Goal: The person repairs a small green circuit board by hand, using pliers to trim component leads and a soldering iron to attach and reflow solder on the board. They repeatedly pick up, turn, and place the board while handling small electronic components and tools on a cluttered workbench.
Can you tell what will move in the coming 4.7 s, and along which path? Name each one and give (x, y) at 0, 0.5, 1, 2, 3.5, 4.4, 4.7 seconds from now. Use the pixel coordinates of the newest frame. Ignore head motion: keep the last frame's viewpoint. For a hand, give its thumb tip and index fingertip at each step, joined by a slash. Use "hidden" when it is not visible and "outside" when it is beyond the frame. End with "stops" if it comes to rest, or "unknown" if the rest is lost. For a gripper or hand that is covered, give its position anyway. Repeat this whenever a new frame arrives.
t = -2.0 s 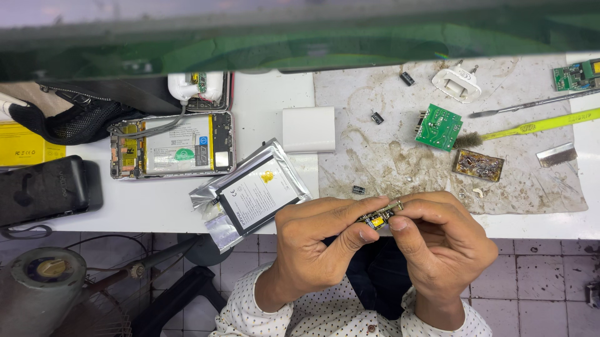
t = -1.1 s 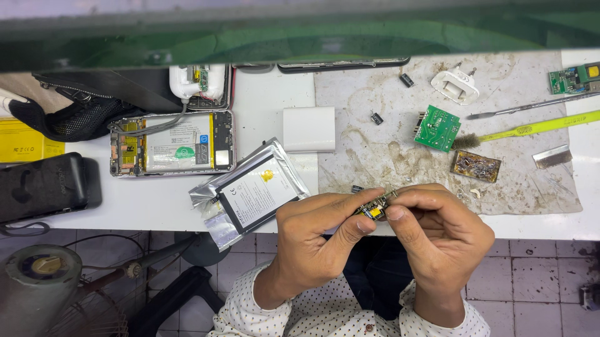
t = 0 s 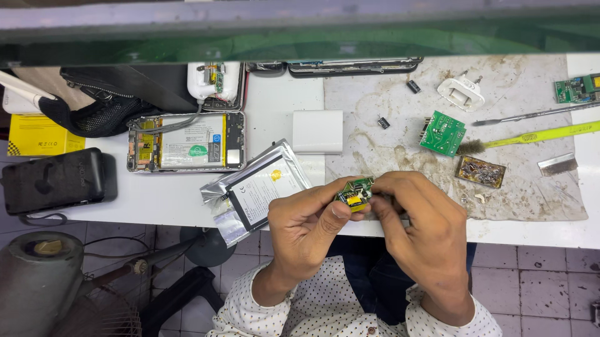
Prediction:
small green circuit board with yellow transformer: (355, 194) (361, 198) (371, 207) (370, 208) (378, 217) (386, 223) (383, 211)
small black capacitor: (386, 199) (405, 208) (411, 196) (429, 196) (421, 189) stops
left hand: (345, 206)/(356, 179) (357, 215)/(362, 178) (374, 231)/(364, 180) (370, 231)/(375, 185) (379, 245)/(377, 198) (378, 245)/(376, 207) (370, 218)/(372, 199)
right hand: (378, 197)/(380, 187) (398, 208)/(413, 193) (410, 205)/(423, 189) (432, 199)/(441, 185) (391, 230)/(404, 202) (401, 220)/(422, 187) (400, 220)/(416, 194)

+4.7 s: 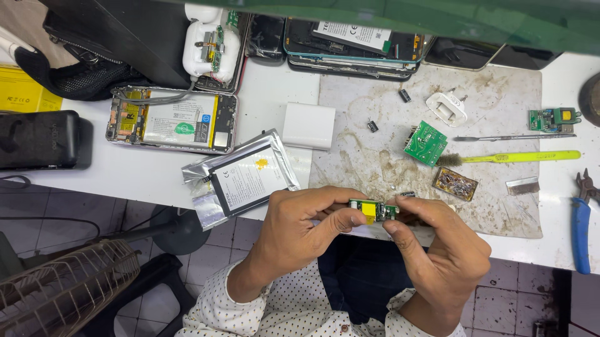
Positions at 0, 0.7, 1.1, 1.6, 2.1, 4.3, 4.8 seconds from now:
small green circuit board with yellow transformer: (374, 211) (380, 208) (383, 210) (384, 208) (390, 222) hidden hidden
left hand: (362, 216)/(365, 198) (361, 227)/(369, 184) (367, 229)/(372, 186) (372, 232)/(374, 187) (383, 256)/(382, 199) unknown
right hand: (388, 221)/(406, 198) (401, 220)/(416, 192) (409, 224)/(418, 195) (411, 223)/(420, 195) (414, 216)/(414, 198) unknown

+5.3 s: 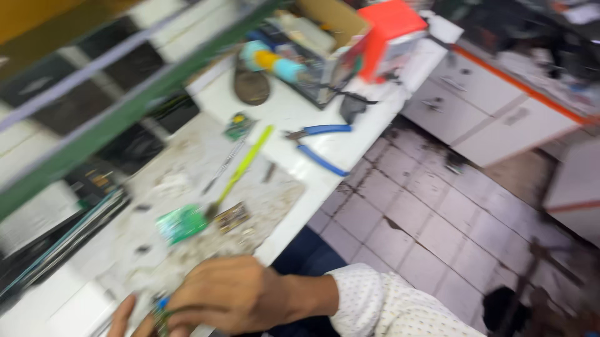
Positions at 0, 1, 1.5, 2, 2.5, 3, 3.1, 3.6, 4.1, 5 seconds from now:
small green circuit board with yellow transformer: (162, 316) outside outside outside outside outside outside stops
blue and yellow soldering iron: (267, 61) (267, 61) (267, 61) (251, 43) (297, 180) (295, 181) (293, 185) (293, 196) (289, 199) (288, 203)
left hand: (185, 316)/(148, 298) outside outside outside outside outside outside outside stops
right hand: (168, 328)/(166, 307) outside (134, 325)/(121, 287) (214, 85)/(212, 76) (252, 220)/(254, 224) (246, 246)/(235, 241) (249, 256)/(234, 247) (249, 272)/(233, 265) (242, 277)/(226, 271) (245, 276)/(228, 269)

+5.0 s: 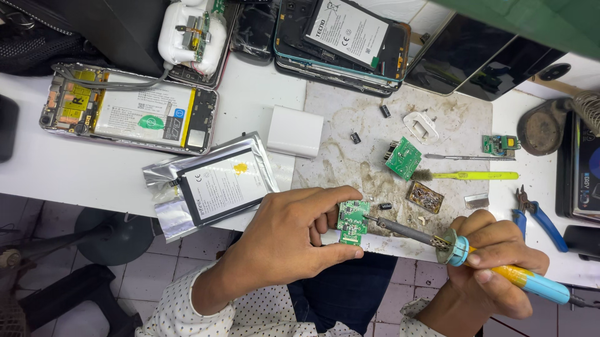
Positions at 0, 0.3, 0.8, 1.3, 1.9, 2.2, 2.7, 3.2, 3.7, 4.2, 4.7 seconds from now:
small green circuit board with yellow transformer: (352, 222) (352, 223) (353, 223) (351, 224) (352, 222) (353, 222) (355, 222) (336, 201) (329, 201) (336, 205) (342, 213)
blue and yellow soldering iron: (473, 256) (472, 257) (471, 257) (470, 256) (468, 256) (479, 257) (473, 257) (483, 256) (551, 243) (552, 252) (470, 236)
left hand: (358, 259)/(359, 194) (357, 259)/(358, 195) (356, 260)/(357, 196) (356, 260)/(357, 196) (356, 260)/(356, 195) (357, 260)/(355, 195) (354, 259)/(359, 195) (321, 214)/(326, 178) (341, 247)/(326, 174) (339, 233)/(341, 181) (342, 237)/(350, 192)
right hand: (485, 278)/(480, 257) (489, 280)/(478, 258) (484, 278)/(477, 259) (487, 282)/(476, 258) (487, 281)/(475, 259) (496, 281)/(489, 257) (493, 282)/(484, 257) (507, 277)/(498, 255) (579, 275)/(548, 251) (597, 270)/(553, 256) (499, 236)/(478, 237)

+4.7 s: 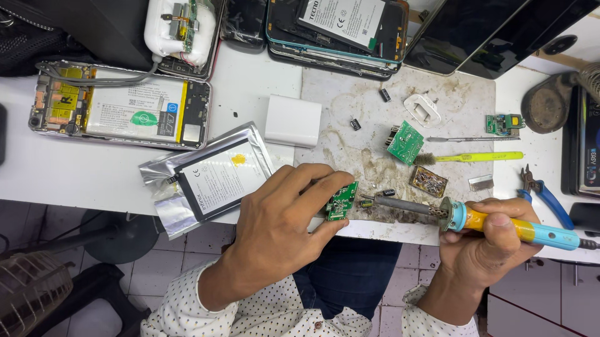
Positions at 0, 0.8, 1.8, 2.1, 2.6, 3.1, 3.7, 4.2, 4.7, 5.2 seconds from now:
small green circuit board with yellow transformer: (341, 201) (344, 202) (350, 199) (351, 199) (352, 191) (358, 200) (364, 205) (350, 196) (363, 200) (363, 203)
blue and yellow soldering iron: (473, 219) (469, 218) (467, 218) (467, 218) (478, 224) (472, 222) (469, 225) (467, 226) stops
left hand: (343, 225)/(348, 179) (347, 225)/(357, 176) (350, 223)/(358, 174) (349, 223)/(360, 175) (356, 222)/(359, 171) (357, 220)/(368, 176) (358, 219)/(375, 177) (352, 224)/(360, 174) (357, 223)/(373, 176) (358, 223)/(373, 176)

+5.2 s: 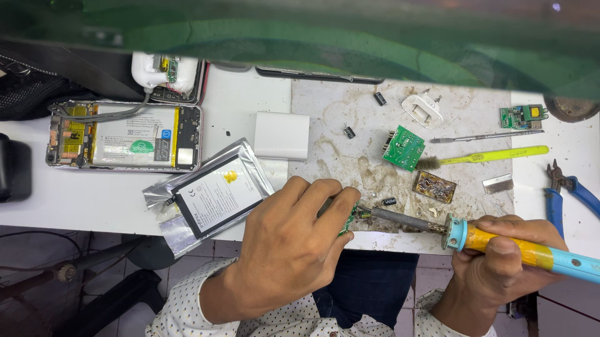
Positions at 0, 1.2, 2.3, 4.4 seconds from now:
small green circuit board with yellow transformer: (349, 220) (352, 216) (338, 204) hidden
blue and yellow soldering iron: (474, 239) (479, 237) outside outside
left hand: (348, 239)/(356, 192) (349, 236)/(361, 188) (342, 230)/(345, 184) (397, 202)/(380, 143)
right hand: (506, 235)/(490, 232) (517, 235)/(496, 232) outside/(588, 239) (421, 197)/(440, 185)

